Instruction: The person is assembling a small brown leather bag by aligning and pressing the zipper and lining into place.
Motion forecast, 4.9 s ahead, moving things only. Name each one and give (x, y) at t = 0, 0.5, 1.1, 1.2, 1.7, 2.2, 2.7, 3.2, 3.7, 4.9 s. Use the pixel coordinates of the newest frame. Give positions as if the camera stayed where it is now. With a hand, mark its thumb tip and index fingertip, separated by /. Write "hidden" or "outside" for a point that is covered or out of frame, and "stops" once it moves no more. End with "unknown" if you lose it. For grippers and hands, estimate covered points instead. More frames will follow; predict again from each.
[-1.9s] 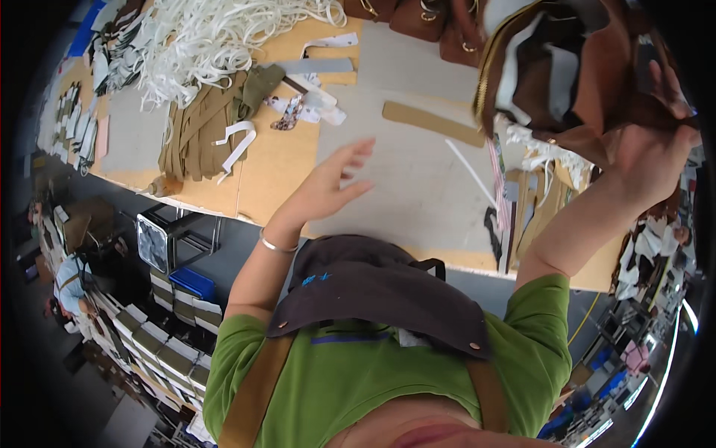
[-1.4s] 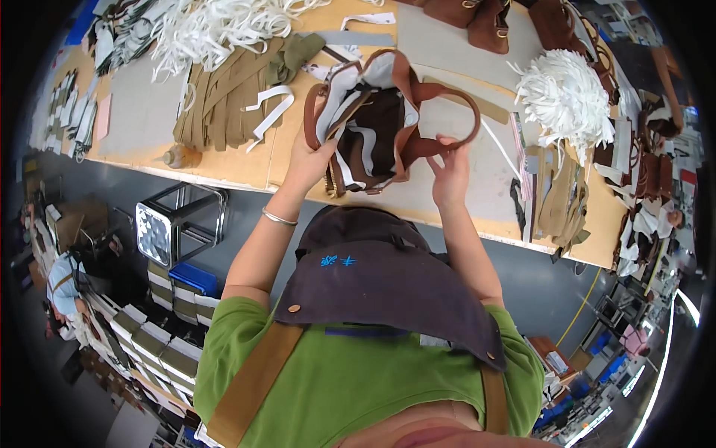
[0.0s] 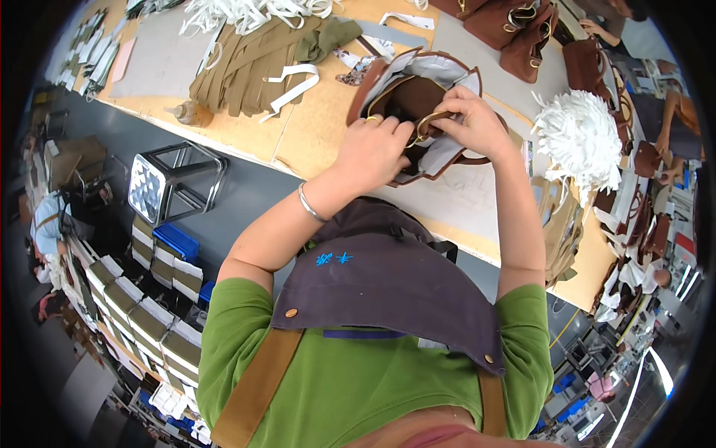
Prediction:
small brown leather bag: (412, 112) (413, 109) (407, 104) (394, 98) (414, 165) (394, 164) (393, 166) (391, 170) (390, 173) (380, 167)
left hand: (399, 157)/(408, 128) (403, 119)/(398, 114) (393, 194)/(406, 172) (377, 178)/(383, 161) (410, 156)/(403, 137) (414, 149)/(412, 136) (420, 146)/(411, 137) (415, 145)/(407, 139) (417, 149)/(406, 142) (407, 148)/(398, 132)
right hand: (439, 122)/(437, 110) (437, 136)/(440, 126) (402, 143)/(403, 133) (390, 143)/(392, 133) (422, 127)/(417, 120) (441, 130)/(434, 126) (451, 130)/(434, 127) (453, 132)/(435, 130) (453, 136)/(437, 133) (433, 148)/(425, 139)

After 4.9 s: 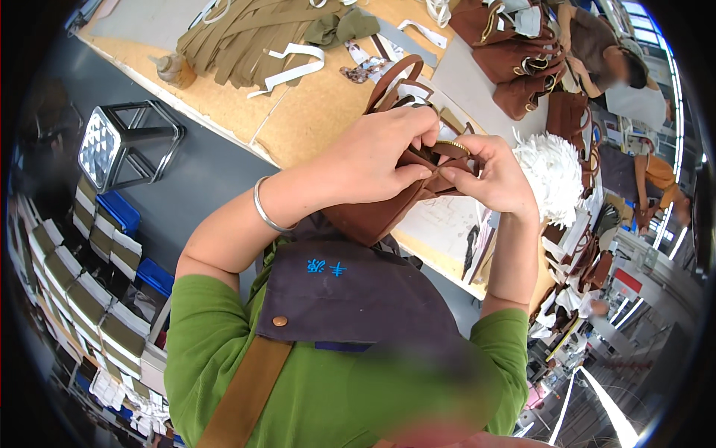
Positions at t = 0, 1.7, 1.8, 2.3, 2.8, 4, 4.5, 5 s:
small brown leather bag: (392, 181) (401, 173) (400, 177) (400, 175) (398, 172) (397, 173) (389, 160) (369, 109)
left hand: (427, 170)/(423, 153) (439, 141)/(434, 139) (437, 141)/(433, 138) (436, 142)/(435, 137) (432, 149)/(431, 137) (439, 168)/(432, 161) (352, 88)/(361, 86) (365, 166)/(368, 152)
right hand: (447, 174)/(440, 163) (451, 159)/(458, 156) (448, 160)/(456, 159) (448, 158)/(457, 157) (446, 155)/(456, 151) (456, 155)/(481, 146) (442, 168)/(462, 150) (427, 169)/(425, 166)

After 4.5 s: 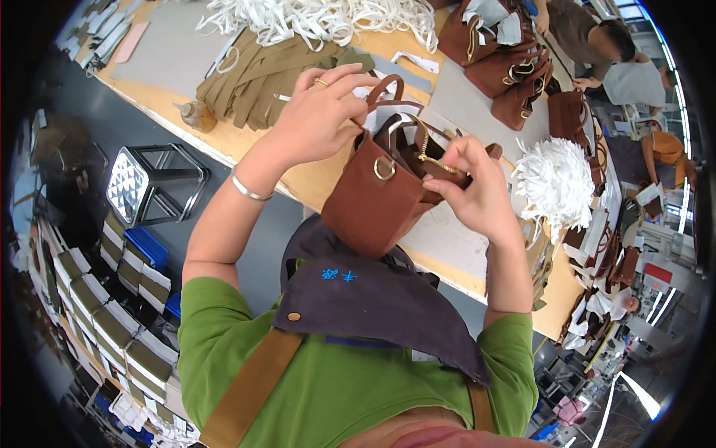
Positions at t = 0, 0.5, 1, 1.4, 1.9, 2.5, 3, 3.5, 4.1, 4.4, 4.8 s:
small brown leather bag: (386, 179) (369, 138) (381, 135) (388, 153) (397, 181) stops
left hand: (348, 121)/(355, 118) (370, 190)/(372, 177) (369, 187)/(377, 180) (372, 166)/(375, 166) (377, 170)/(385, 166) (381, 177)/(380, 168) (383, 178)/(379, 168) (382, 177)/(379, 166) (389, 168)/(386, 160) (390, 163)/(385, 156) (398, 162)/(386, 157)
right hand: (436, 181)/(449, 161) (430, 187)/(428, 184) (381, 191)/(392, 172) (400, 173)/(406, 165) (412, 174)/(410, 168) (414, 182)/(408, 177) (413, 186)/(408, 181) (400, 191)/(401, 189) (415, 159)/(407, 158) (414, 162)/(408, 160) (414, 165)/(408, 160)

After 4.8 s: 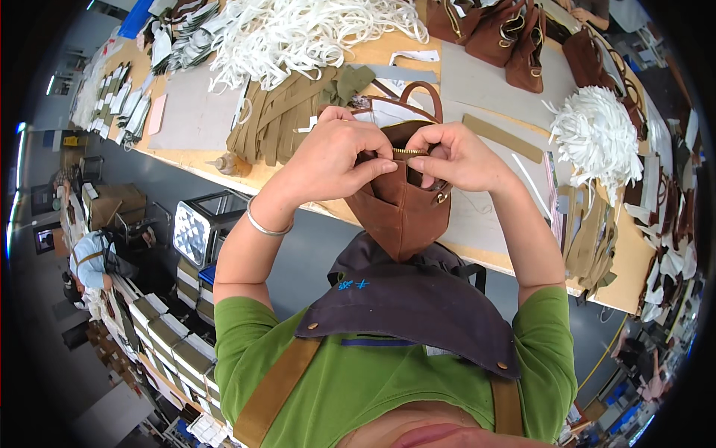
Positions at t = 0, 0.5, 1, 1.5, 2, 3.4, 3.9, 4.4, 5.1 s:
small brown leather bag: (399, 183) (400, 184) (400, 185) (401, 183) (403, 186) (391, 191) stops
left hand: (390, 168)/(379, 166) (389, 167)/(376, 165) (393, 167)/(378, 167) (383, 166)/(384, 161) (382, 172)/(385, 164) (385, 189)/(389, 179) (378, 184)/(377, 179) (377, 181)/(375, 175) (377, 177)/(382, 169)
right hand: (409, 166)/(405, 163) (411, 164)/(404, 163) (409, 166)/(405, 166) (407, 173)/(414, 157) (398, 192)/(402, 185) (424, 179)/(422, 176) (419, 172)/(419, 169) (427, 183)/(421, 176) (415, 175)/(410, 171)

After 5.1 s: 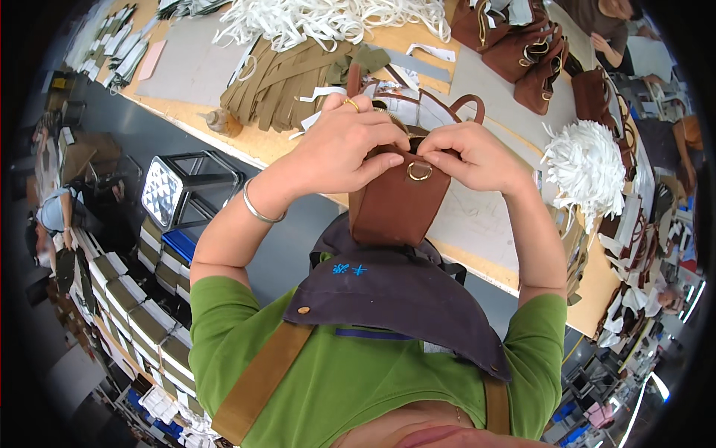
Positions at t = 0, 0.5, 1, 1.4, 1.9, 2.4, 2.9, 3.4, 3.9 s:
small brown leather bag: (396, 172) (391, 171) (384, 154) (396, 164) (395, 164) (396, 164) (382, 153) (390, 130) (391, 137)
left hand: (391, 158)/(398, 151) (358, 113)/(380, 103) (360, 151)/(366, 132) (399, 172)/(403, 153) (395, 174)/(396, 160) (393, 178)/(400, 162) (327, 180)/(346, 133) (408, 209)/(440, 187) (386, 228)/(403, 222)
right hand: (428, 164)/(422, 159) (401, 169)/(407, 157) (435, 170)/(436, 162) (432, 182)/(432, 175) (422, 180)/(425, 176) (417, 184)/(424, 180) (473, 130)/(472, 118) (450, 125)/(452, 101) (429, 143)/(416, 124)

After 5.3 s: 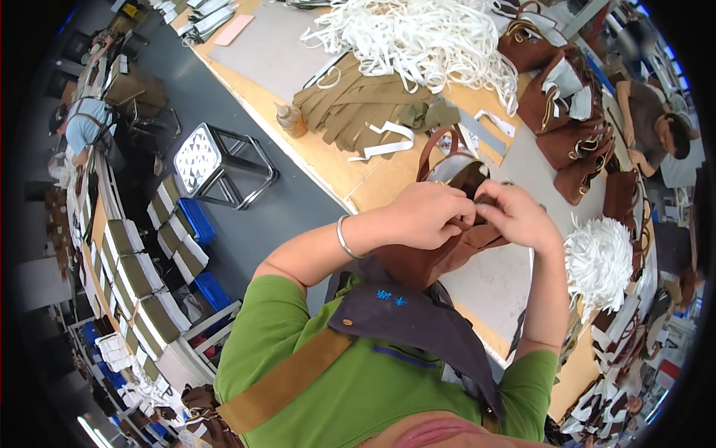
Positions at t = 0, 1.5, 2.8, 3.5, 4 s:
right hand: (482, 208)/(482, 201) (485, 227)/(478, 222) (483, 235)/(481, 229) (480, 231)/(474, 226) (482, 229)/(477, 223)

